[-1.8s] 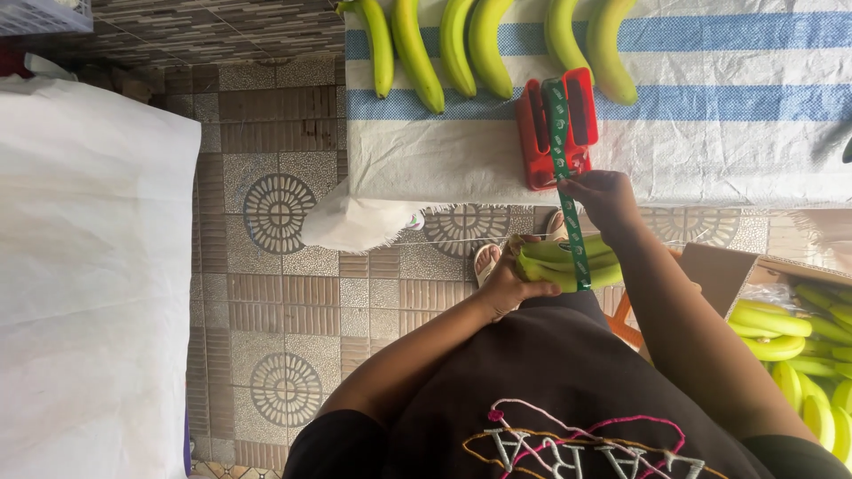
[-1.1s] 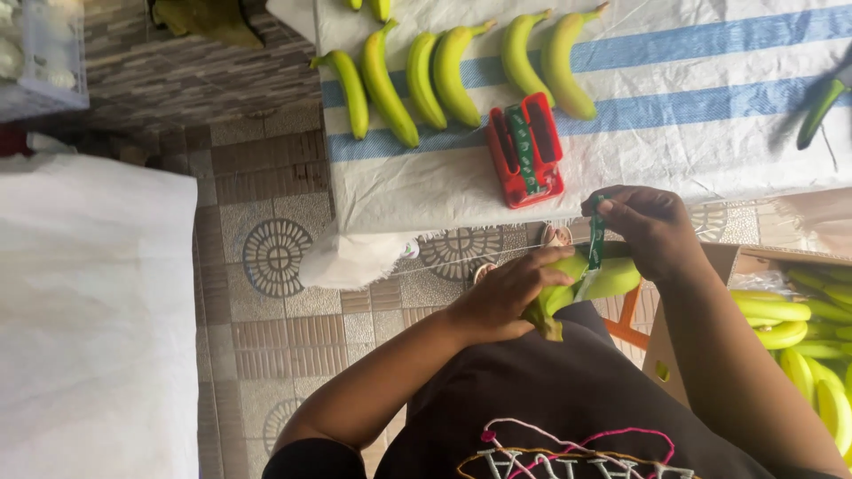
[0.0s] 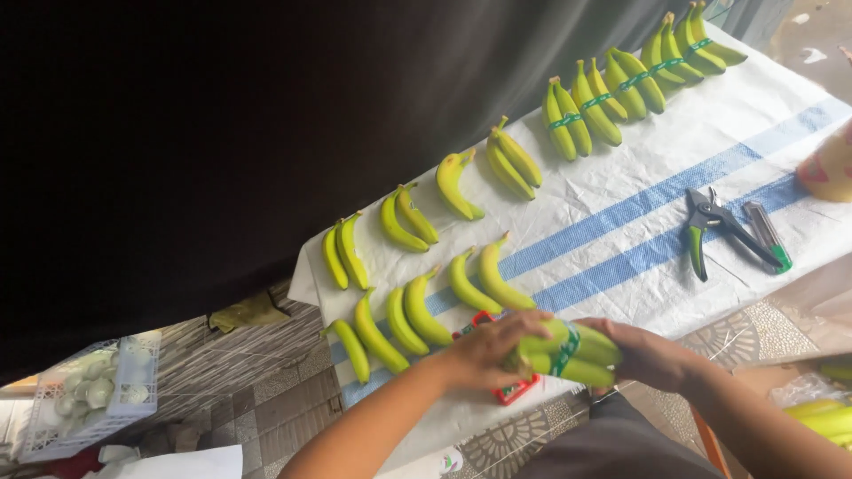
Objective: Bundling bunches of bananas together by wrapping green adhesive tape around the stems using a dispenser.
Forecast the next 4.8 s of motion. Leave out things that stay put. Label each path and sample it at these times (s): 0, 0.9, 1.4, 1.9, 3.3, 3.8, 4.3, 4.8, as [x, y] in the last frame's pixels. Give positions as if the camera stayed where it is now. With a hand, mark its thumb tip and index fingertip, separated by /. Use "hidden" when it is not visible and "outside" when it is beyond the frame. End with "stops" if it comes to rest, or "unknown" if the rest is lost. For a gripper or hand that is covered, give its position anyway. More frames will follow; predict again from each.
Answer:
green banana bunch: [566, 351] [612, 169] [521, 149] [528, 151] [528, 151] [528, 151] hidden hidden
yellow-green banana bunch: [513, 162] [509, 158] [495, 169] [532, 170] [493, 478] outside [515, 465] [514, 444]
left hand: [531, 377]/[550, 339] [533, 199]/[494, 183] [530, 226]/[480, 218] [561, 220]/[502, 204] [497, 447]/[473, 375] outside/[489, 392] [526, 478]/[486, 438] [548, 448]/[501, 413]
right hand: [596, 326]/[563, 335] [637, 174]/[617, 184] [533, 157]/[532, 162] [544, 203]/[537, 188] [512, 475]/[479, 414] [548, 461]/[504, 430] [529, 382]/[531, 371] [517, 381]/[525, 375]

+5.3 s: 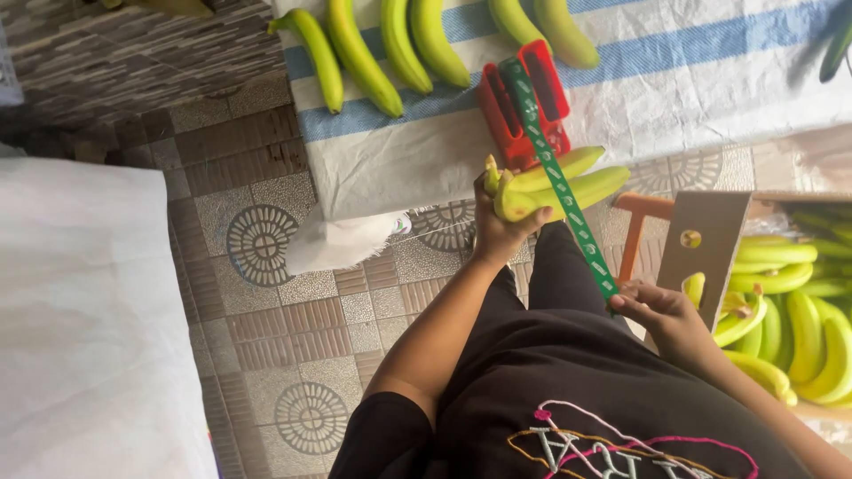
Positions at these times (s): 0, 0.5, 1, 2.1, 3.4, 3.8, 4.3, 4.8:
yellow-green banana bunch: [556, 188] [578, 201] [569, 206] [575, 207] [581, 246] [570, 249] [570, 252] [619, 263]
green printed tape strip: [572, 213] [562, 203] [542, 195] [558, 198] [574, 220] [569, 222] [565, 231] [625, 232]
left hand: [547, 212]/[501, 172] [568, 220]/[513, 187] [559, 218]/[496, 188] [573, 218]/[504, 175] [576, 270]/[539, 232] [570, 271]/[533, 237] [564, 274]/[530, 240] [595, 326]/[587, 254]
right hand: [614, 302]/[614, 317] [578, 280]/[579, 288] [547, 217]/[536, 223] [672, 162]/[594, 168] [541, 150]/[546, 164] [536, 160]/[545, 160] [539, 168]/[544, 170] [634, 150]/[628, 156]

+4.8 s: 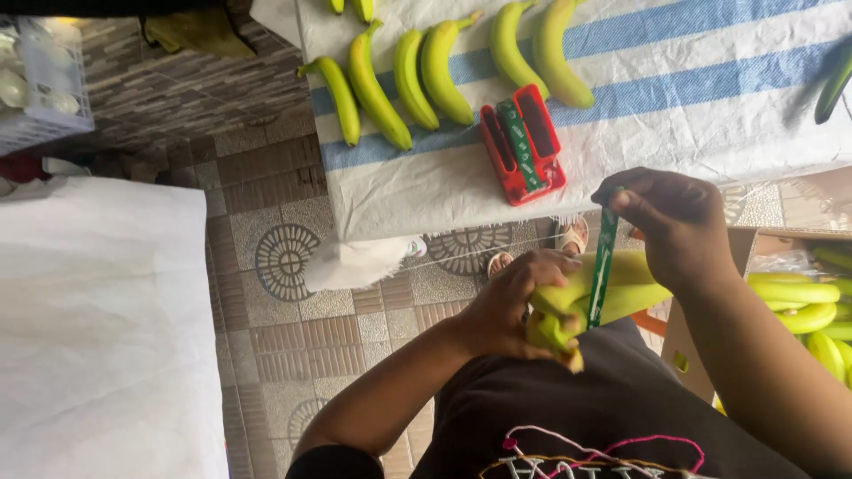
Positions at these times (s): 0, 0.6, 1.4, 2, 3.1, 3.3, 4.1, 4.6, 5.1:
yellow-green banana bunch: [592, 295] [588, 309] [578, 282] [727, 95] outside outside outside stops
curved long-stemmed banana bunch: hidden hidden outside outside outside outside outside [608, 43] [517, 213]
green printed tape strip: [602, 266] [571, 236] hidden hidden hidden hidden hidden hidden hidden
left hand: [570, 354]/[561, 285] [572, 315]/[593, 318] [525, 326]/[617, 283] [691, 39]/outside outside outside outside [577, 53]/[535, 59] [491, 160]/[482, 132]
right hand: [607, 191]/[605, 196] [545, 192]/[547, 205] [546, 239]/[533, 231] [780, 100]/[696, 97] outside outside outside [567, 131]/[566, 59] [501, 278]/[501, 171]

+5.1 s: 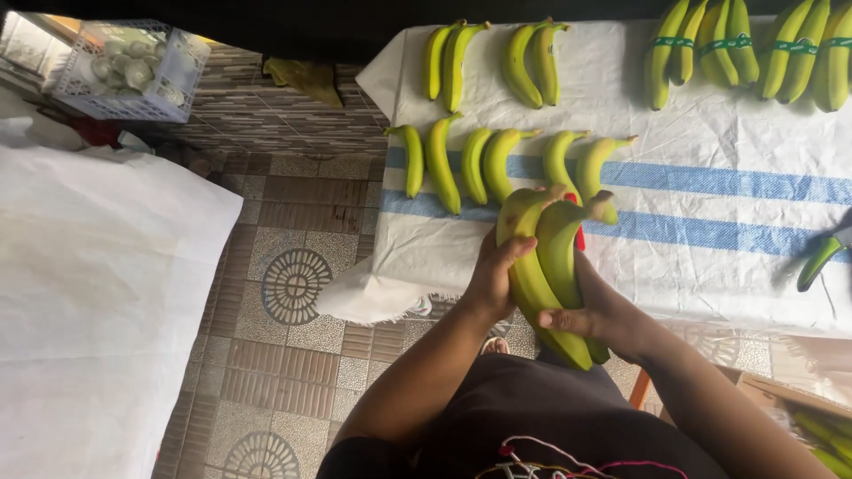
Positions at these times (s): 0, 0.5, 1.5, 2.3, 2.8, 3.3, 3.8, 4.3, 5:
curved long-stemmed banana bunch: [550, 273] [559, 298] [566, 347] [570, 318] [578, 333] [580, 338] [634, 291] [731, 187] [764, 338]
green and black pruning shears: [828, 253] [828, 253] [828, 253] [828, 253] [828, 253] [828, 253] [828, 253] [851, 239] outside
left hand: [542, 225]/[535, 206] [558, 269]/[555, 217] [545, 368]/[556, 286] [541, 321]/[526, 267] [561, 339]/[534, 270] [556, 334]/[523, 282] [615, 288]/[600, 219] [700, 224]/[717, 152] [702, 340]/[785, 314]
right hand: [526, 320]/[540, 241] [526, 364]/[549, 262] [573, 403]/[560, 316] [640, 334]/[616, 290] [651, 309]/[657, 300] [654, 308]/[669, 306] [755, 246]/[832, 244] [781, 276]/outside outside

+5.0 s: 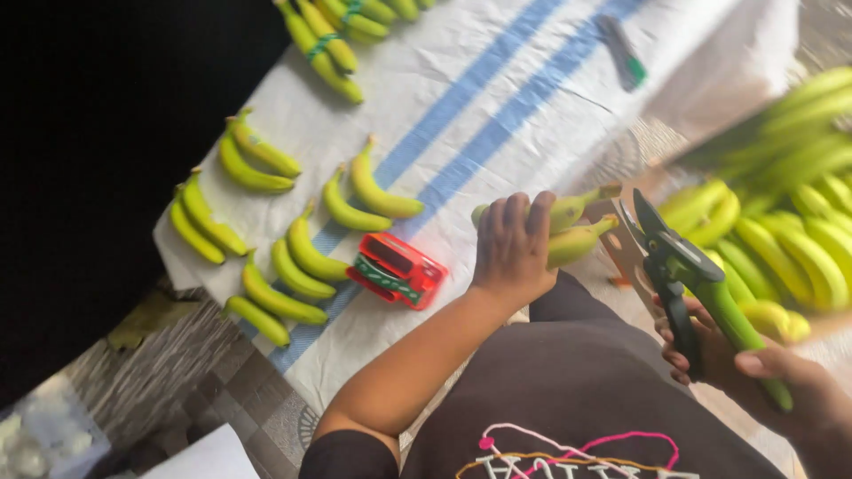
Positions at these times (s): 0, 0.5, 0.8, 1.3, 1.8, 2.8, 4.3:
curved long-stemmed banana bunch: [556, 229] [682, 278] [747, 288] [768, 273] [532, 332] [478, 346] [450, 364]
green and black pruning shears: [692, 282] [818, 350] outside outside [580, 203] [501, 153] [501, 153]
left hand: [538, 257]/[550, 200] [654, 286]/[705, 252] [710, 296]/[779, 268] [734, 299]/[775, 248] [524, 341]/[491, 300] [490, 386]/[412, 330] [454, 392]/[418, 342]
right hand: [751, 360]/[676, 315] outside/[782, 385] outside outside [584, 250]/[603, 202] [521, 340]/[476, 305] [469, 348]/[442, 350]

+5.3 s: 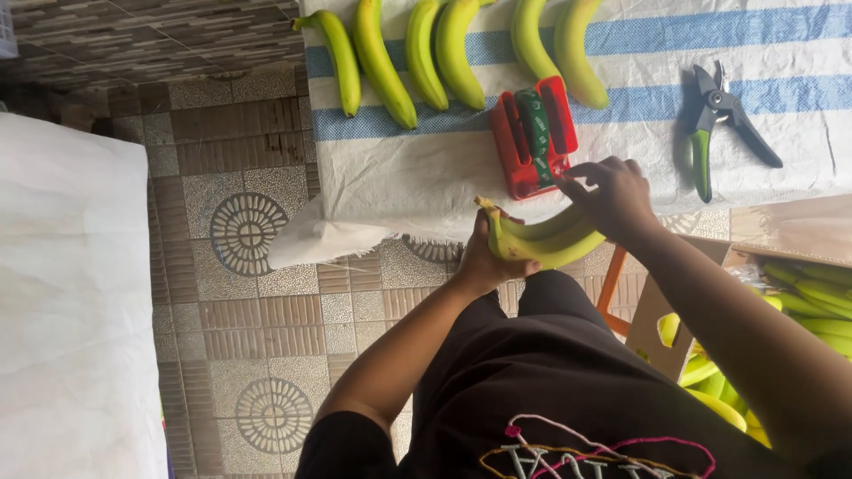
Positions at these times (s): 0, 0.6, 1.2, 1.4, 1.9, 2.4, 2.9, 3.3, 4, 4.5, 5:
curved long-stemmed banana bunch: [543, 239] [560, 218] [578, 230] [574, 225] [575, 226] [575, 249] [582, 271] [564, 266] [615, 280] [637, 285] [654, 303]
green printed tape strip: [546, 173] [564, 197] [572, 251] [554, 214] [555, 214] [559, 237] [573, 244] [565, 241] [629, 253] [638, 256] [649, 246]
left hand: [536, 269]/[504, 219] [551, 254]/[520, 203] [558, 260]/[529, 211] [558, 260]/[522, 209] [559, 259]/[516, 208] [557, 285]/[517, 231] [541, 260]/[539, 258] [561, 297]/[524, 249] [565, 318]/[584, 275] [593, 326]/[607, 279] [622, 303]/[641, 321]
right hand: [555, 189]/[564, 176] [573, 224]/[582, 230] [603, 325]/[607, 337] [566, 275]/[566, 277] [556, 216]/[542, 220] [589, 177]/[540, 194] [553, 186]/[558, 190] [540, 190]/[548, 188] [645, 194]/[636, 202] [661, 201]/[642, 197] [664, 197]/[649, 179]

